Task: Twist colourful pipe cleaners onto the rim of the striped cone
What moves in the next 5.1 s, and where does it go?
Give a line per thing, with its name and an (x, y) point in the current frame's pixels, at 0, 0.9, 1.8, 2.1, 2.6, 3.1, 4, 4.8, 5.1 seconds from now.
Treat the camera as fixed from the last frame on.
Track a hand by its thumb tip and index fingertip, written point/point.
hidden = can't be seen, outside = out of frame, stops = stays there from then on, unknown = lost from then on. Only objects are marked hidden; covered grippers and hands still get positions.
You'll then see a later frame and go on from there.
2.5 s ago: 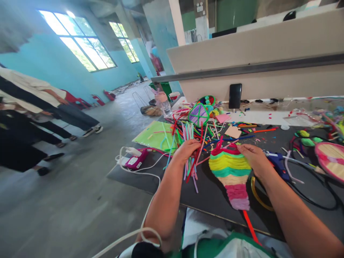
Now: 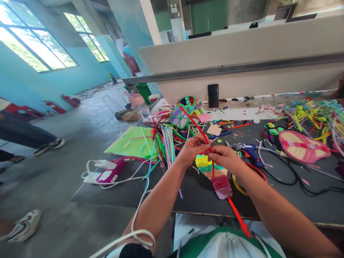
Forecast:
striped pipe-cleaner cone: (214, 171) (217, 170) (219, 174) (219, 176) (219, 177) (220, 179) (219, 180) (215, 181) (215, 181)
red pipe cleaner: (205, 139) (247, 127) (262, 126) (265, 124) (268, 128) (282, 155) (288, 152) (276, 159) (277, 157)
left hand: (209, 145)/(207, 142) (207, 157)/(205, 151) (206, 154)/(209, 145) (210, 160)/(214, 154) (209, 158)/(210, 156) (208, 159)/(212, 158) stops
right hand: (209, 153)/(207, 154) (245, 127)/(240, 128) (264, 127)/(256, 130) (260, 128)/(253, 132) (262, 133)/(251, 139) (268, 157)/(256, 158) (263, 158)/(255, 157) (244, 159)/(231, 156) (236, 159)/(225, 155)

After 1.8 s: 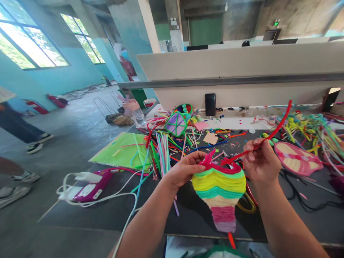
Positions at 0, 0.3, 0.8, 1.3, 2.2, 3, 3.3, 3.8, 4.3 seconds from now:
striped pipe-cleaner cone: (219, 192) (220, 194) (220, 195) (220, 197) (220, 198) (216, 202) (216, 202) (216, 200) (220, 201)
red pipe cleaner: (263, 141) (267, 140) (270, 145) (287, 174) (292, 171) (283, 181) (284, 178) (188, 143) (173, 173)
left hand: (206, 169)/(208, 159) (210, 175)/(214, 168) (209, 173)/(209, 170) (208, 175)/(212, 172) (208, 176)/(211, 170) (208, 179)/(212, 172) (209, 178)/(212, 172) (210, 176)/(211, 168) (208, 175)/(211, 167)
right hand: (265, 142)/(257, 145) (262, 143)/(255, 147) (264, 149)/(254, 155) (273, 176)/(260, 177) (266, 175)/(258, 174) (249, 180)/(236, 176) (240, 179)/(228, 174) (218, 169)/(218, 176) (219, 169)/(209, 158)

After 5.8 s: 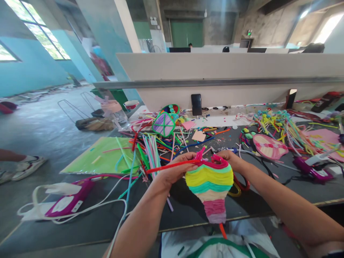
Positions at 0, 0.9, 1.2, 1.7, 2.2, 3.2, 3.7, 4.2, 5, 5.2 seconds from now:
red pipe cleaner: (177, 164) (176, 177) (176, 175) (174, 172) (175, 168) (176, 160) (195, 161) (198, 154) (201, 158) (200, 157)
right hand: (213, 165)/(215, 167) (216, 160)/(213, 159) (217, 164)/(212, 163) (217, 157)/(212, 158) (211, 156)/(207, 159) (180, 162)/(177, 162) (199, 150)/(199, 150) (196, 144)/(195, 147) (197, 145)/(198, 148) (203, 145)/(202, 147)

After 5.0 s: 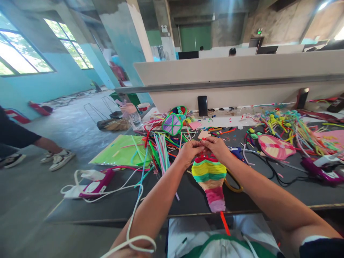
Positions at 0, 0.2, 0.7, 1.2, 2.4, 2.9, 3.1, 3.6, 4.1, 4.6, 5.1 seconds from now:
striped pipe-cleaner cone: (210, 176) (209, 177) (207, 174) (206, 178) (209, 181) (204, 175) (205, 174) (212, 171) (214, 168) (213, 168) (212, 172)
red pipe cleaner: (204, 153) (204, 153) (202, 154) (200, 157) (208, 150) (201, 156) (203, 155) (213, 147) (214, 147) (212, 149) (210, 153)
left hand: (207, 147)/(205, 148) (200, 143)/(196, 145) (190, 143)/(187, 144) (188, 144)/(183, 146) (206, 160)/(208, 159) (193, 153)/(190, 158) (195, 152)/(191, 157) (204, 142)/(202, 142) unknown
right hand: (201, 142)/(202, 145) (207, 142)/(206, 144) (217, 139)/(212, 144) (210, 145)/(208, 153) (213, 144)/(211, 143) (217, 148)/(218, 156) (217, 146)/(216, 153) (221, 147)/(216, 144) (221, 147)/(220, 143) (219, 151)/(217, 143) (220, 155)/(218, 144)

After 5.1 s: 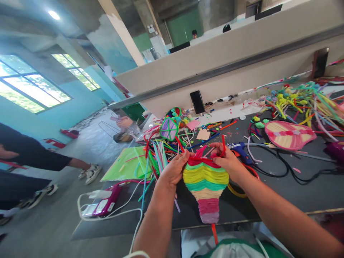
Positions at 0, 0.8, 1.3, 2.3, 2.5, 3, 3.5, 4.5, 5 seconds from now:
striped pipe-cleaner cone: (206, 183) (202, 189) (204, 188) (208, 190) (209, 190) (210, 191) (210, 193) (205, 203) (207, 205)
red pipe cleaner: (201, 160) (197, 163) (200, 163) (213, 162) (213, 162) (213, 163) (212, 164) (179, 176) (179, 177)
left hand: (190, 151)/(196, 156) (197, 165)/(198, 162) (198, 164)/(196, 158) (205, 172)/(210, 166) (207, 172)/(211, 167) (211, 173)/(213, 167) (210, 173)/(213, 169) (205, 185)/(211, 180) (206, 187)/(211, 182)
right hand: (213, 161)/(210, 147) (209, 162)/(208, 152) (213, 165)/(212, 155) (216, 151)/(216, 151) (218, 150)/(215, 152) (217, 150)/(216, 152) (217, 152)/(216, 153) (210, 176)/(215, 176) (210, 177)/(214, 175)

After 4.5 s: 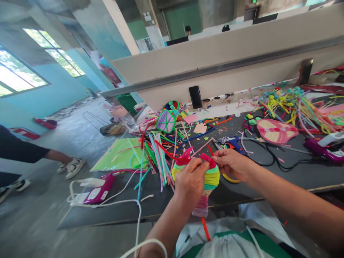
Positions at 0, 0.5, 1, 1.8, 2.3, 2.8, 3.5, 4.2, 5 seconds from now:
striped pipe-cleaner cone: (205, 183) (207, 185) (208, 183) (205, 182) (204, 186) (196, 176) (194, 176) (199, 180) (205, 180)
red pipe cleaner: (182, 160) (181, 161) (183, 160) (186, 155) (182, 157) (191, 154) (184, 156) (187, 160) (199, 158)
left hand: (205, 167)/(210, 164) (206, 169)/(211, 165) (209, 167)/(211, 163) (206, 164)/(207, 160) (211, 161)/(210, 162) unknown
right hand: (211, 158)/(214, 160) (210, 160)/(213, 159) (210, 162)/(212, 163) (208, 161)/(210, 163) (210, 161)/(211, 161) (208, 155)/(208, 155) (202, 149)/(201, 145) (205, 150)/(207, 153) (206, 158)/(206, 152)

